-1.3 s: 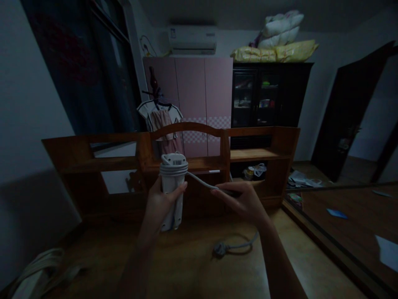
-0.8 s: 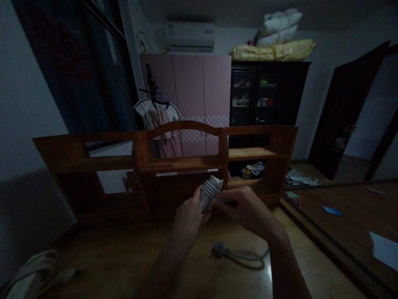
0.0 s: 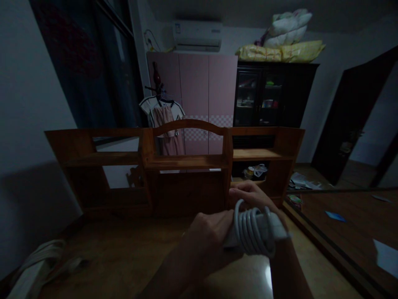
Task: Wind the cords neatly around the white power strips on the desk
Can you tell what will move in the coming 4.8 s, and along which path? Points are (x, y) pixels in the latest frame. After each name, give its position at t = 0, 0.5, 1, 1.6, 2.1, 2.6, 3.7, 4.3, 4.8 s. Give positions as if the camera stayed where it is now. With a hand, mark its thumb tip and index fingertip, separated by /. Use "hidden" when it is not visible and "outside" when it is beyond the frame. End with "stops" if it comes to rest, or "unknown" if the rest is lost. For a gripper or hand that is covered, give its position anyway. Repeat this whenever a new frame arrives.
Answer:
white power strip with grey cord: (238, 233) (210, 192) (180, 189) (184, 191) (192, 198) (201, 200) (221, 240) (215, 202) (194, 183)
left hand: (241, 249)/(242, 226) (220, 200)/(207, 180) (191, 177)/(189, 175) (194, 180)/(193, 179) (202, 191)/(194, 183) (205, 205)/(199, 195) (225, 261)/(228, 241) (214, 206)/(213, 193) (200, 189)/(186, 170)
right hand: (228, 191)/(241, 201) (224, 182)/(224, 196) (218, 186)/(218, 188) (216, 190)/(213, 187) (207, 197)/(209, 203) (206, 200)/(215, 205) (226, 200)/(230, 204) unknown

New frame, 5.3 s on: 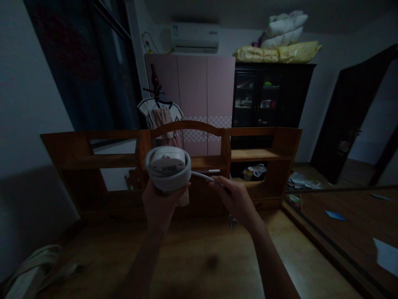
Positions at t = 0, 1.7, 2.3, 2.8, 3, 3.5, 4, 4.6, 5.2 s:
white power strip with grey cord: (171, 176) (195, 214) (187, 204) (214, 212) (213, 208) (230, 233) (203, 182) (194, 184) (199, 184)
left hand: (186, 183)/(170, 174) (198, 215)/(202, 197) (193, 206)/(192, 188) (213, 210)/(222, 208) (214, 205)/(220, 205) (222, 233)/(225, 201) (209, 196)/(199, 177) (199, 183)/(192, 178) (208, 186)/(198, 176)
right hand: (213, 185)/(208, 184) (217, 219)/(213, 217) (227, 208)/(226, 215) (233, 197)/(231, 199) (238, 195)/(237, 198) (231, 198)/(229, 208) (224, 187)/(217, 182) (212, 186)/(208, 187) (214, 187)/(215, 186)

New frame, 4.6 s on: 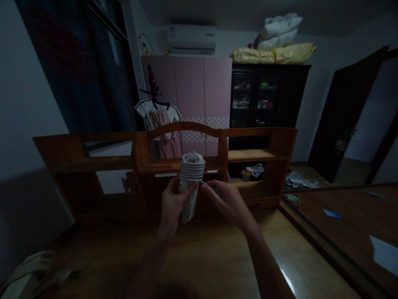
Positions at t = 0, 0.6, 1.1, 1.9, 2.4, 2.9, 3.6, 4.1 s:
white power strip with grey cord: (190, 186) (196, 185) (205, 187) (207, 191) (204, 191) (204, 192) (200, 188) (199, 185)
left hand: (195, 184)/(188, 179) (204, 187)/(194, 178) (211, 192)/(200, 177) (212, 193)/(204, 180) (207, 191)/(202, 184) (205, 188)/(207, 183) (202, 191)/(196, 184) (213, 201)/(192, 177)
right hand: (208, 188)/(204, 188) (210, 188)/(211, 187) (222, 189)/(223, 187) (225, 189)/(229, 187) (222, 193)/(228, 188) (216, 193)/(225, 191) (216, 194)/(223, 190) (217, 189)/(222, 189)

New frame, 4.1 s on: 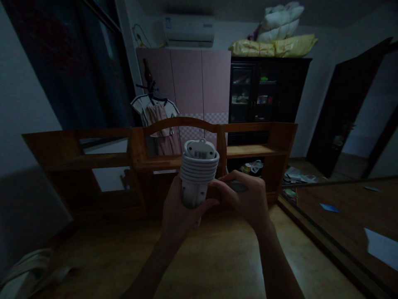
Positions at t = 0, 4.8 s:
white power strip with grey cord: (197, 181) (282, 233)
left hand: (211, 198)/(190, 173) (181, 233)/(187, 216)

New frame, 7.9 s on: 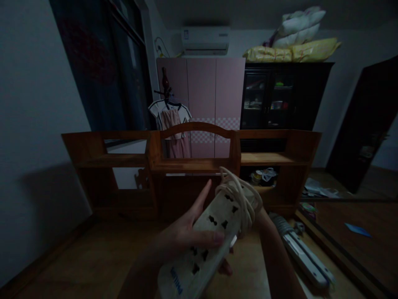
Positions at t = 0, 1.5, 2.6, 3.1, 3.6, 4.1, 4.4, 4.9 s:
white Philips power strip with cream cord: (208, 239) (160, 196) (165, 198) (179, 210) (216, 255) (193, 239) (188, 211) (197, 215)
left hand: (225, 235)/(209, 186) (172, 180)/(167, 170) (179, 183)/(172, 170) (193, 194)/(179, 168) (225, 277)/(213, 189) (210, 233)/(215, 193) (203, 200)/(195, 179) (211, 206)/(189, 175)
right hand: (232, 189)/(230, 186) (236, 185)/(232, 192) (234, 187)/(232, 191) (203, 213)/(203, 211) (221, 195)/(214, 191) (250, 174)/(247, 179) (240, 191)/(238, 191) (236, 222)/(244, 235)

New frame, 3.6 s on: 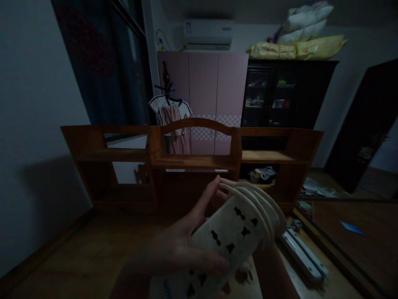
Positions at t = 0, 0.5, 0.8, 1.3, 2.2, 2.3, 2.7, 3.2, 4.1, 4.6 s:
white Philips power strip with cream cord: (219, 245) (194, 229) (186, 203) (196, 207) (173, 188) (164, 185) (139, 176) (101, 172) (172, 191) (183, 191)
left hand: (227, 267)/(214, 184) (211, 225)/(216, 188) (204, 194)/(196, 174) (212, 200)/(190, 170) (186, 180)/(180, 172) (177, 176)/(170, 167) (154, 173)/(141, 159) (125, 170)/(105, 156) (186, 189)/(179, 176) (197, 193)/(184, 174)
right hand: (222, 190)/(215, 186) (252, 170)/(248, 175) (241, 187)/(239, 187) (237, 216)/(244, 229) (293, 171)/(298, 178) (295, 174)/(302, 176) (278, 200)/(270, 200) (247, 212)/(244, 217) (236, 207)/(233, 210) (233, 268)/(218, 208)

